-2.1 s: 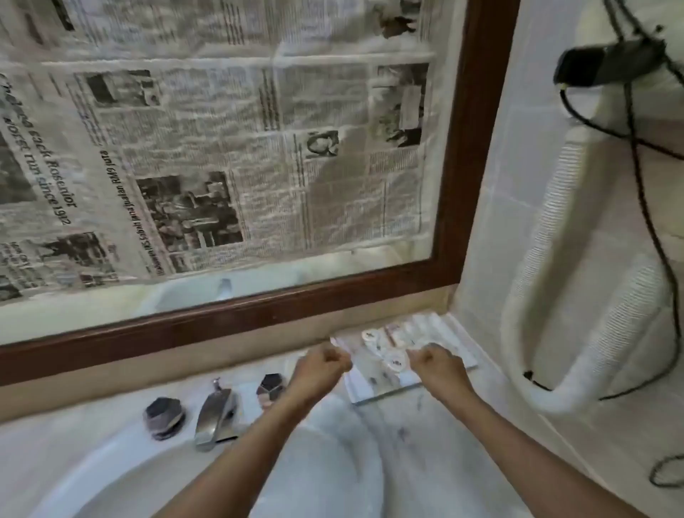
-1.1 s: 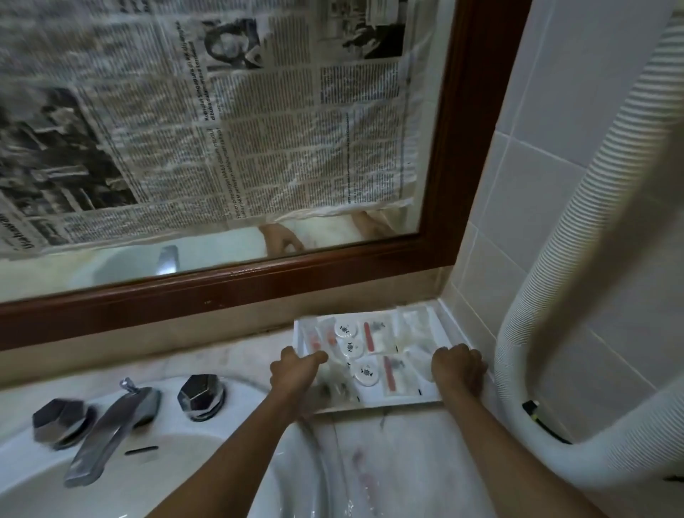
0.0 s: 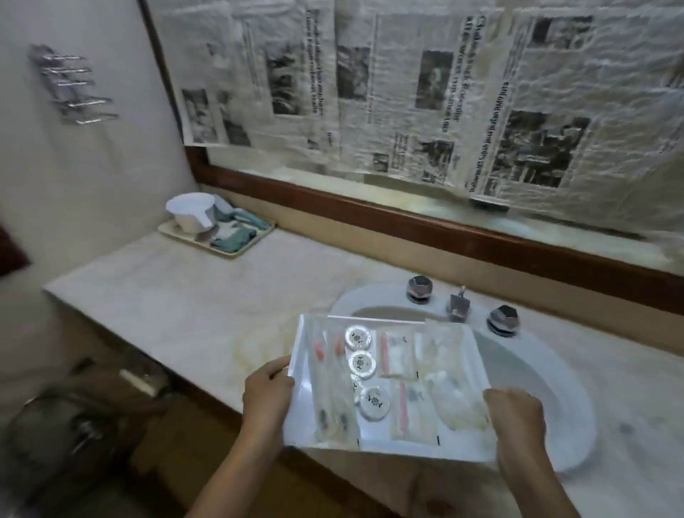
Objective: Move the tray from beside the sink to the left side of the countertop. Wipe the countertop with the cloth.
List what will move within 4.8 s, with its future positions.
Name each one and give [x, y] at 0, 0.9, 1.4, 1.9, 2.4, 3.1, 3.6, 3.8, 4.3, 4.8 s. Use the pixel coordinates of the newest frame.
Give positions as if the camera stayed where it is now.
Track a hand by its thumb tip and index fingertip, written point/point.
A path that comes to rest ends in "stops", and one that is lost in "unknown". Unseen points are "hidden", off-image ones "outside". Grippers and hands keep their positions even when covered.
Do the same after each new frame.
white tray of toiletries: [389, 387] [152, 329] [126, 309] [132, 292] [131, 296] [137, 295] stops
green cloth: [233, 239] [233, 239] [233, 239] [233, 239] [233, 239] [233, 239] [233, 239] [238, 234] [229, 236] [266, 273]
left hand: [293, 380]/[305, 360] [42, 352]/[54, 333] [35, 327]/[36, 313] [58, 299]/[59, 299] [62, 305]/[42, 299] [68, 294]/[50, 293] [168, 289]/[176, 283] [171, 291]/[177, 277] [171, 292]/[178, 279] [185, 289]/[191, 274]
right hand: [491, 402]/[488, 405] [207, 292]/[201, 293] [158, 267]/[156, 270] [149, 245]/[168, 242] [145, 248]/[157, 248] [151, 249]/[158, 243] [207, 241]/[220, 234] [211, 244]/[225, 242] [233, 227]/[228, 229] [274, 257]/[265, 257]

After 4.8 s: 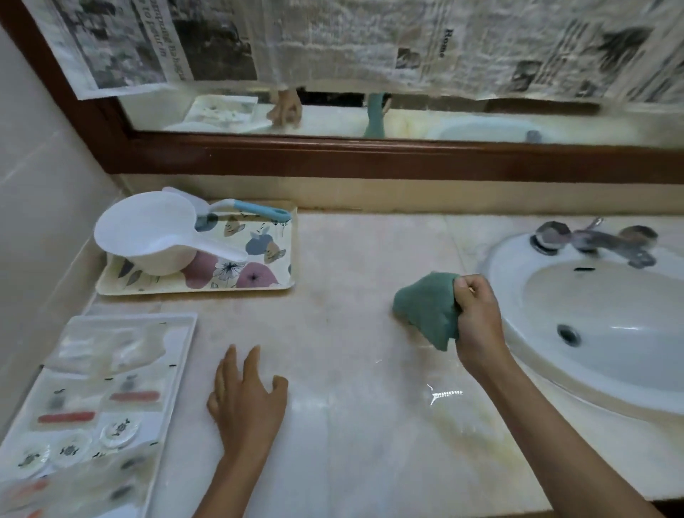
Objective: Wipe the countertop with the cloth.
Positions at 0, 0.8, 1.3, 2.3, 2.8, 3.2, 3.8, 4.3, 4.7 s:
green cloth: [430, 305] [450, 302] [399, 329] [439, 317] [411, 388] [407, 319] [438, 346] [488, 407] [439, 381]
left hand: [276, 381]/[255, 350] [333, 318]/[318, 297] [332, 318]/[318, 296] [331, 320]/[317, 299] [324, 313]/[317, 297] [326, 317]/[316, 298] [324, 321]/[317, 301] [360, 338]/[349, 312] [365, 338]/[352, 314]
right hand: [457, 281]/[454, 290] [427, 300]/[445, 278] [385, 339]/[382, 307] [428, 319]/[424, 292] [403, 406]/[391, 366] [386, 321]/[396, 297] [417, 347]/[429, 318] [479, 413]/[478, 372] [428, 392]/[428, 355]

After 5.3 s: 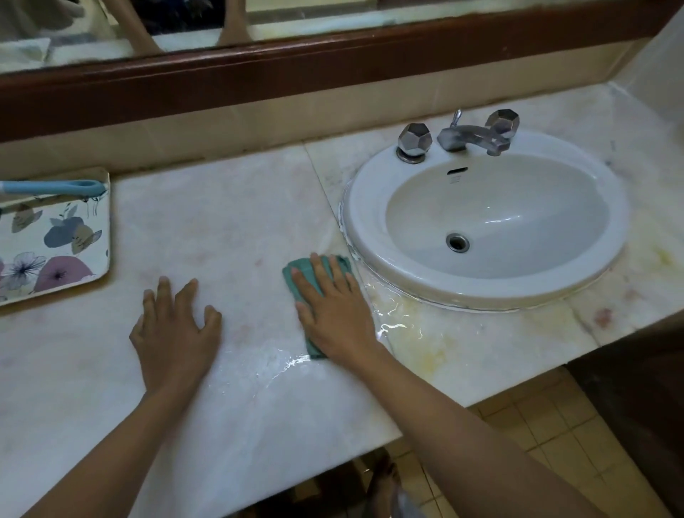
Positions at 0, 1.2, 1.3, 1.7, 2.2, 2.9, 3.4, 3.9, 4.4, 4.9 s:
green cloth: [318, 292] [286, 296] [238, 317] [299, 367] [309, 374] [298, 260] [394, 338] [552, 338] [601, 323] [615, 314]
left hand: [207, 309]/[191, 286] [120, 423]/[107, 389] [120, 420]/[109, 388] [115, 419]/[105, 388] [210, 326]/[198, 295] [223, 313]/[210, 287] [226, 311]/[210, 288] [419, 349]/[406, 314] [516, 271]/[503, 265] [508, 270]/[500, 262]
right hand: [303, 301]/[300, 268] [261, 312]/[265, 275] [209, 337]/[214, 295] [292, 387]/[269, 349] [299, 405]/[280, 357] [281, 270]/[281, 238] [373, 345]/[378, 307] [538, 340]/[539, 308] [592, 325]/[586, 292] [592, 303]/[611, 281]

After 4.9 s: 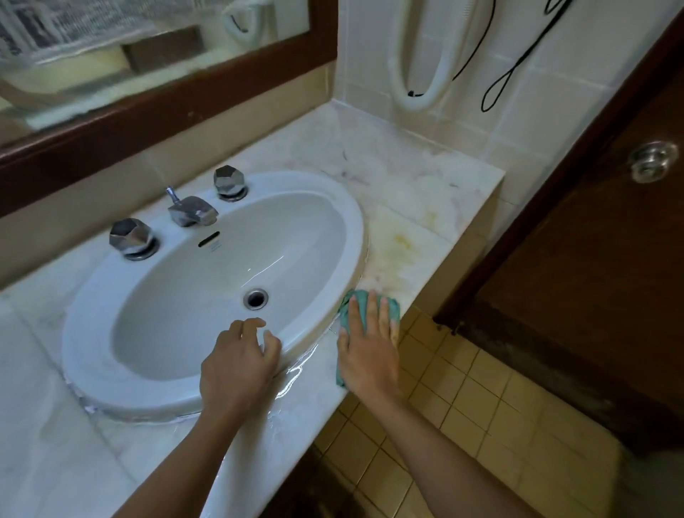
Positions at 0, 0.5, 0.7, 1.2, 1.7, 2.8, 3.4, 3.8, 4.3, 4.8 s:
green cloth: [368, 324] [363, 340] [374, 324] [449, 217] [425, 228] [389, 209] [452, 180] [387, 153] [413, 198] [400, 244]
left hand: [261, 334]/[261, 324] [260, 335]/[259, 331] [297, 307]/[291, 293] [348, 240]/[336, 249] [347, 240]/[344, 250] [347, 238]/[344, 248] [347, 239]/[341, 252] [345, 241]/[341, 253] [345, 239]/[338, 252] [347, 234]/[345, 241]
right hand: [345, 325]/[357, 294] [348, 345]/[349, 307] [361, 335]/[358, 305] [442, 220]/[431, 205] [418, 241]/[406, 219] [380, 218]/[372, 201] [443, 183]/[437, 168] [373, 161]/[371, 145] [409, 212]/[392, 194] [382, 257]/[385, 238]

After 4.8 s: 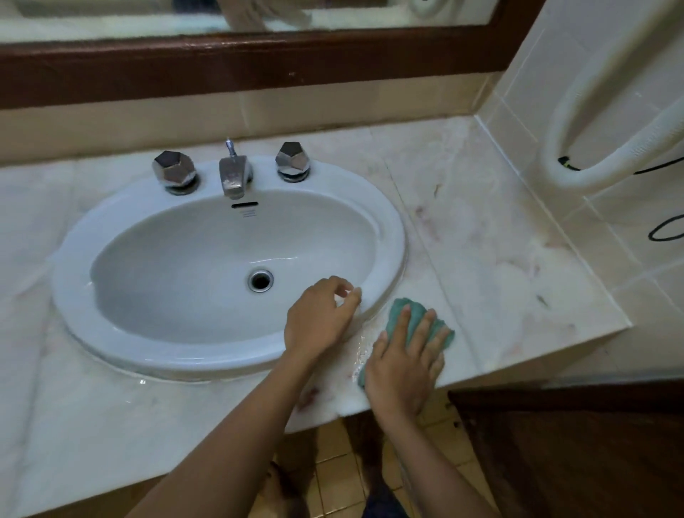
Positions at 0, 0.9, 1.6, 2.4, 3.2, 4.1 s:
green cloth: [415, 333] [327, 306] [265, 224] [295, 269] [564, 291] [496, 172]
left hand: [355, 289]/[353, 292] [254, 336]/[305, 257] [248, 231]/[245, 223] [276, 276]/[273, 244] [349, 319]/[356, 305] [415, 244]/[391, 219]
right hand: [382, 335]/[406, 313] [297, 296]/[265, 269] [272, 253]/[278, 237] [291, 300]/[297, 277] [547, 302]/[562, 274] [480, 177]/[488, 161]

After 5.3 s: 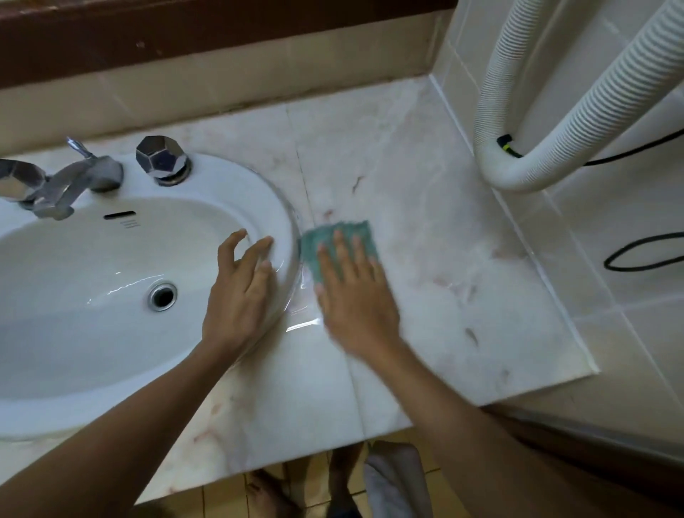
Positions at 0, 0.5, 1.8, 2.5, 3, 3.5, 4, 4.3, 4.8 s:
green cloth: [340, 256] [484, 233] [68, 500] outside outside outside outside outside [46, 251]
left hand: [262, 261]/[271, 241] [264, 260]/[276, 245] outside outside outside outside outside outside [38, 265]/[27, 277]
right hand: [325, 283]/[331, 247] [451, 248]/[468, 228] outside/[72, 455] outside outside outside outside outside [73, 249]/[70, 243]

